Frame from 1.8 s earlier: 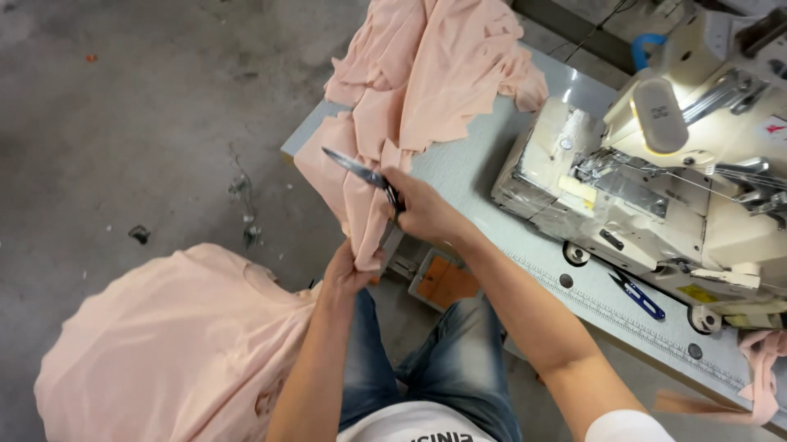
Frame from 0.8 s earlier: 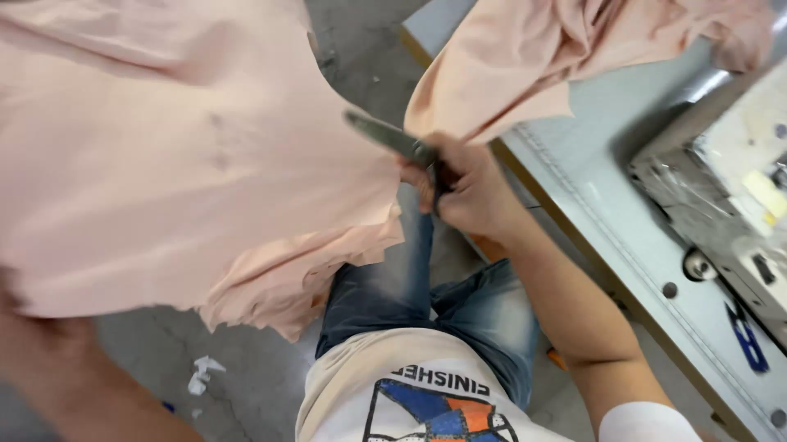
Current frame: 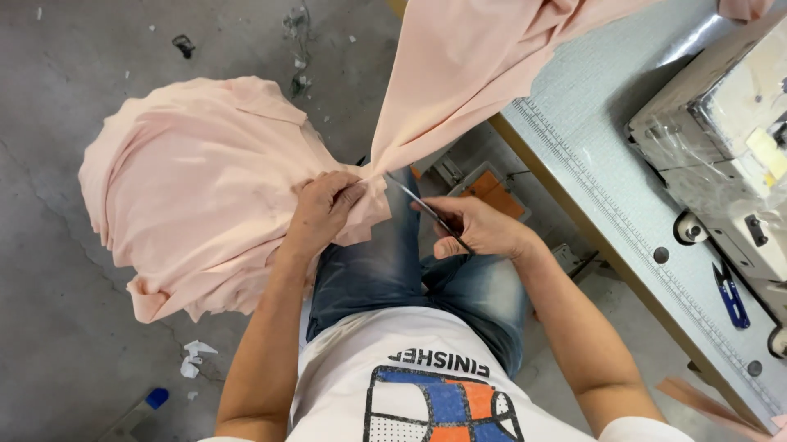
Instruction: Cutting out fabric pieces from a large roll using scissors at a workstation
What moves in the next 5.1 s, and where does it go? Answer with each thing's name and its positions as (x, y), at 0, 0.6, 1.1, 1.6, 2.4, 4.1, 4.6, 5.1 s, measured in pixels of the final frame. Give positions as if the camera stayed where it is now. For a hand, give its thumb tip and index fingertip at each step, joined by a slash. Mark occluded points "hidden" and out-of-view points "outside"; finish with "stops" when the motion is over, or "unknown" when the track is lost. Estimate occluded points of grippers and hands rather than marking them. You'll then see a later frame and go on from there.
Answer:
large black-handled scissors: (430, 212) (402, 207) (529, 47) (588, 0) (390, 175) (575, 105) outside (466, 2)
pink fabric piece: (209, 190) (236, 199) (242, 222) (242, 222) hidden hidden hidden hidden
pink fabric piece: (467, 61) (467, 61) (466, 69) (256, 46) (207, 195) (116, 243) stops
pink fabric piece: hidden hidden hidden hidden (454, 110) hidden (361, 42) (229, 116)
left hand: (365, 192)/(367, 191) (372, 192)/(369, 174) (418, 124)/(430, 121) outside (357, 200)/(342, 164) (321, 122)/(326, 103) (99, 3)/outside (375, 166)/(331, 144)
right hand: (423, 251)/(412, 211) (401, 238)/(391, 195) (506, 98)/(519, 48) (525, 9)/(529, 12) (386, 202)/(386, 184) (556, 147)/(552, 140) (564, 16)/(558, 10) (421, 69)/(416, 62)

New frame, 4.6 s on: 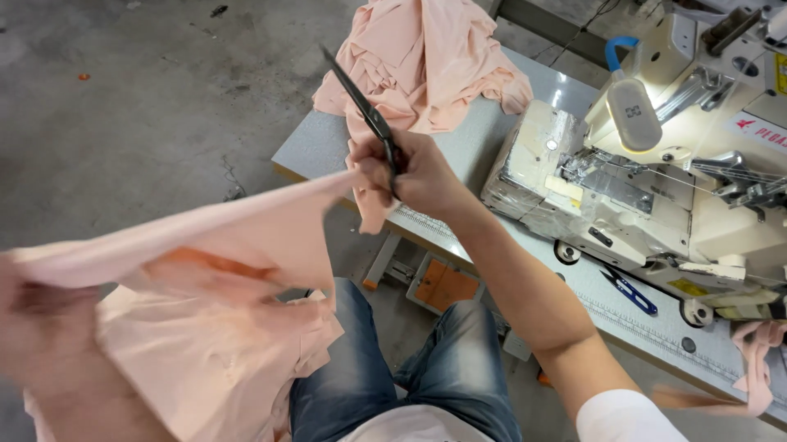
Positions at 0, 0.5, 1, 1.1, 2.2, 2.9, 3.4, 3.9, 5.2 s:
large black-handled scissors: (375, 123) (288, 192) (399, 123) (402, 144) (366, 320) (364, 231) (370, 155) (299, 255) (334, 326)
pink fabric piece: (209, 246) (110, 322) (241, 248) (180, 256) (139, 360) (120, 388) (120, 388) (120, 388) hidden
pink fabric piece: hidden hidden hidden hidden (357, 206) (363, 171) (291, 286) (94, 358) (166, 376)
left hand: (47, 264)/(21, 258) (294, 302)/(251, 298) (169, 286)/(180, 256) (22, 318)/(13, 306) (313, 310)/(314, 316) (369, 237)/(329, 218) (224, 306)/(215, 281) outside (312, 332)/(310, 330)
right hand: (364, 171)/(358, 170) (276, 235)/(274, 230) (368, 134)/(369, 125) (362, 154)/(360, 143) (367, 348)/(346, 316) (363, 265)/(351, 236) (409, 179)/(383, 179) (320, 280)/(309, 278) (340, 364)/(323, 325)

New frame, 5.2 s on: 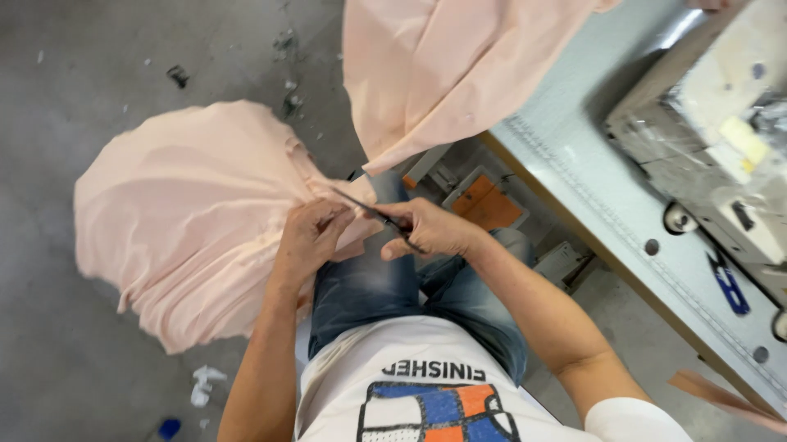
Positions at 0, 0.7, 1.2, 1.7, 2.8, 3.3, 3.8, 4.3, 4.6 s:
large black-handled scissors: (382, 216) outside (418, 54) (406, 77) (377, 216) (460, 92) (539, 59) outside (348, 161)
pink fabric piece: (203, 221) (240, 291) (240, 291) (240, 291) hidden hidden hidden hidden hidden
pink fabric piece: (443, 68) (444, 66) (169, 213) (76, 195) (181, 232) (172, 263) stops
pink fabric piece: hidden hidden hidden hidden (426, 68) (428, 36) (414, 122) (186, 64) (88, 251)
left hand: (357, 215)/(356, 212) (363, 144)/(362, 127) (17, 233)/(29, 205) outside (355, 208)/(352, 214) (432, 142)/(414, 109) (303, 144)/(305, 124) (55, 120)/(39, 87) outside
right hand: (382, 257)/(369, 211) (553, 22)/(576, 8) (420, 96)/(416, 87) (367, 122)/(372, 117) (376, 255)/(361, 209) (441, 138)/(447, 101) (522, 106)/(530, 109) (460, 16)/(463, 16) (343, 187)/(344, 185)

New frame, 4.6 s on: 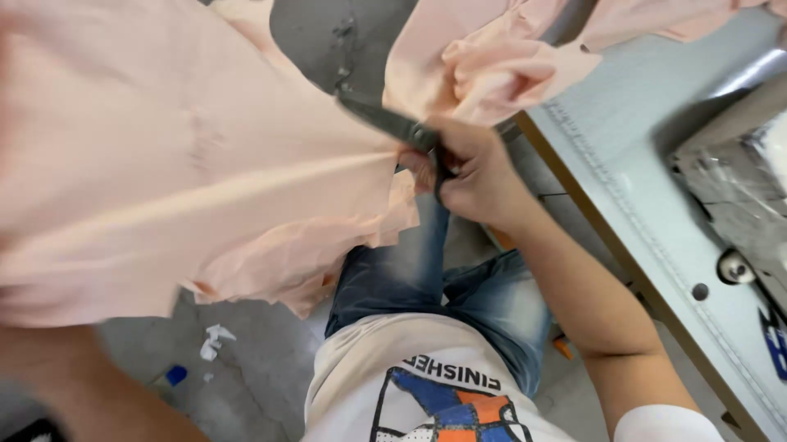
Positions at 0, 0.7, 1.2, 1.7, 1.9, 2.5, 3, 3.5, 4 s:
large black-handled scissors: (414, 133) (444, 192) (415, 200) (524, 85) (571, 24) (631, 82) outside (427, 161) (477, 201)
pink fabric piece: (178, 166) (242, 163) (255, 157) (261, 175) (261, 175) (261, 175) (261, 175) hidden hidden
pink fabric piece: (480, 61) (469, 78) (469, 78) (500, 22) (482, 43) (428, 105) (301, 29) (246, 159) (255, 172)
left hand: (49, 267)/(61, 239) (386, 183)/(386, 183) (384, 191)/(383, 192) (432, 97)/(442, 114) (450, 100)/(473, 95) (327, 66)/(313, 63) (77, 7)/(76, 28) (158, 274)/(95, 302) (421, 185)/(418, 188)
right hand: (405, 158)/(406, 156) (427, 238)/(426, 182) (408, 234)/(397, 200) (506, 131)/(507, 97) (561, 75)/(566, 21) (610, 142)/(609, 134) outside (428, 188)/(423, 179) (467, 243)/(463, 182)

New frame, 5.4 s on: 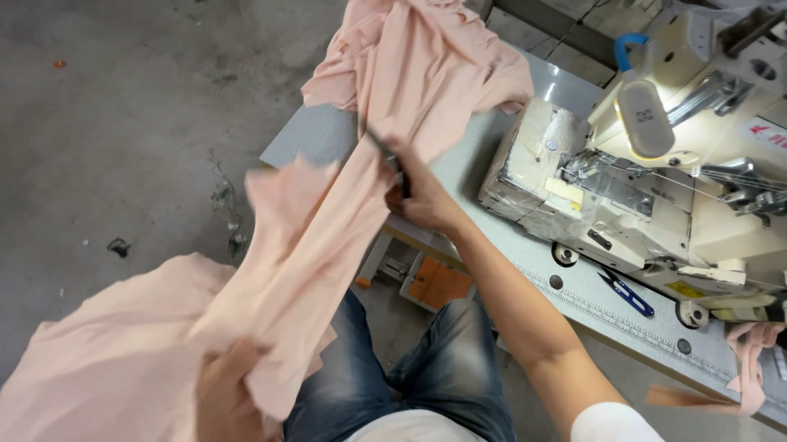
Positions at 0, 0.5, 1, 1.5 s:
large black-handled scissors: (391, 157) (381, 212) (362, 196) (291, 243)
pink fabric piece: (314, 258) (208, 299) (134, 329) (35, 385)
pink fabric piece: (424, 80) (408, 119) (400, 128) (317, 185)
left hand: (254, 332)/(265, 317) (91, 324)/(98, 312) unknown
right hand: (393, 191)/(388, 159) (381, 236)/(384, 228) (351, 234)/(350, 227) (272, 273)/(272, 273)

